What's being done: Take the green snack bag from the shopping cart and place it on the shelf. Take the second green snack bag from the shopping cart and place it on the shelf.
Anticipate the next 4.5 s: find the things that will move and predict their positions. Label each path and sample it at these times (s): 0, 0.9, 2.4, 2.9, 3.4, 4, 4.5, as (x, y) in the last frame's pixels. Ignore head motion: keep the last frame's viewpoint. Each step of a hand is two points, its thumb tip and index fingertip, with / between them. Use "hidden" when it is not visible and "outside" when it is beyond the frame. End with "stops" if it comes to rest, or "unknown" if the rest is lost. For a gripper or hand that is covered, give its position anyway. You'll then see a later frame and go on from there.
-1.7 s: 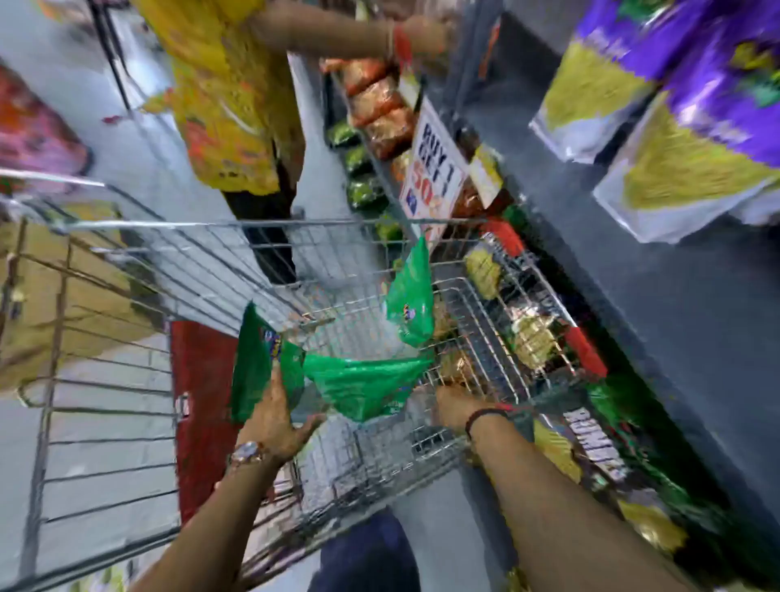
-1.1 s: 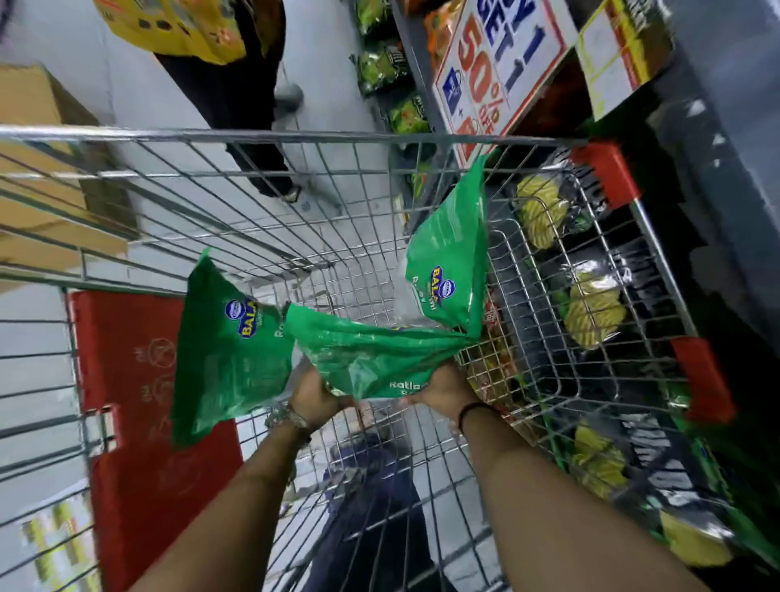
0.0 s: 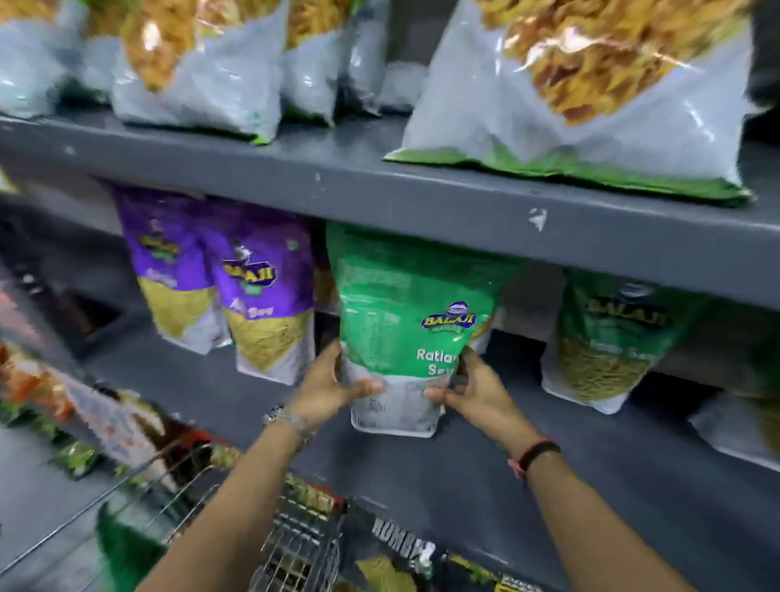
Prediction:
green Balaji snack bag: (143, 585) (143, 585) (143, 585) (153, 573) (162, 562) (191, 516) (693, 459)
left hand: (403, 393)/(375, 346) (401, 417)/(381, 364) outside unknown
right hand: (422, 396)/(432, 354) (432, 409)/(446, 374) (224, 550)/(179, 530) unknown

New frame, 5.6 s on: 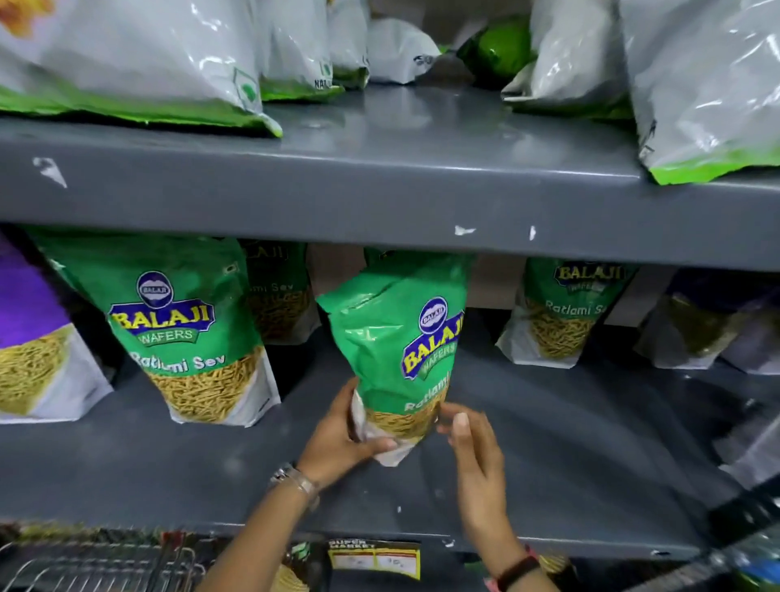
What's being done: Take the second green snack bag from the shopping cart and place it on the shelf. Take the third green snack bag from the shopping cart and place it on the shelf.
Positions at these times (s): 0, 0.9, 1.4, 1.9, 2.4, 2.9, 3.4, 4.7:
green Balaji snack bag: (402, 354) (430, 348) stops
green Balaji snack bag: outside outside outside outside outside (301, 528) (633, 380) (595, 355)
left hand: (410, 457)/(377, 378) (253, 519)/(214, 470) outside unknown
right hand: (455, 419)/(434, 404) (326, 508)/(356, 442) outside outside outside outside/(365, 460) (606, 472)/(633, 391) (584, 463)/(632, 393)

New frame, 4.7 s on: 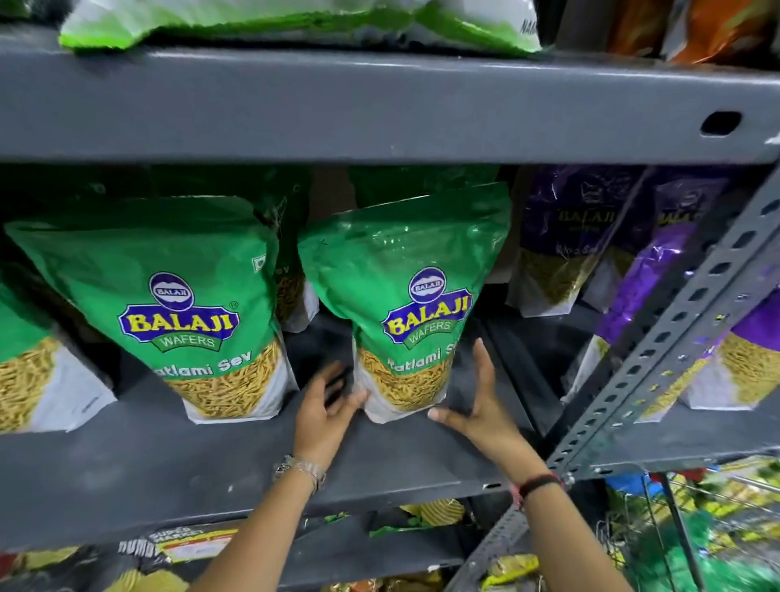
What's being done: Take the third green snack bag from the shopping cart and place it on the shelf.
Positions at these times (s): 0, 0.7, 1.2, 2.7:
green Balaji snack bag: (30, 360) (30, 360) (30, 360) outside
green Balaji snack bag: (411, 305) (444, 311) (457, 309) hidden
left hand: (367, 393)/(346, 361) (412, 412)/(385, 367) (207, 430)/(168, 430) outside
right hand: (422, 413)/(467, 339) (433, 418)/(473, 355) (312, 431)/(325, 396) (47, 435)/(89, 382)

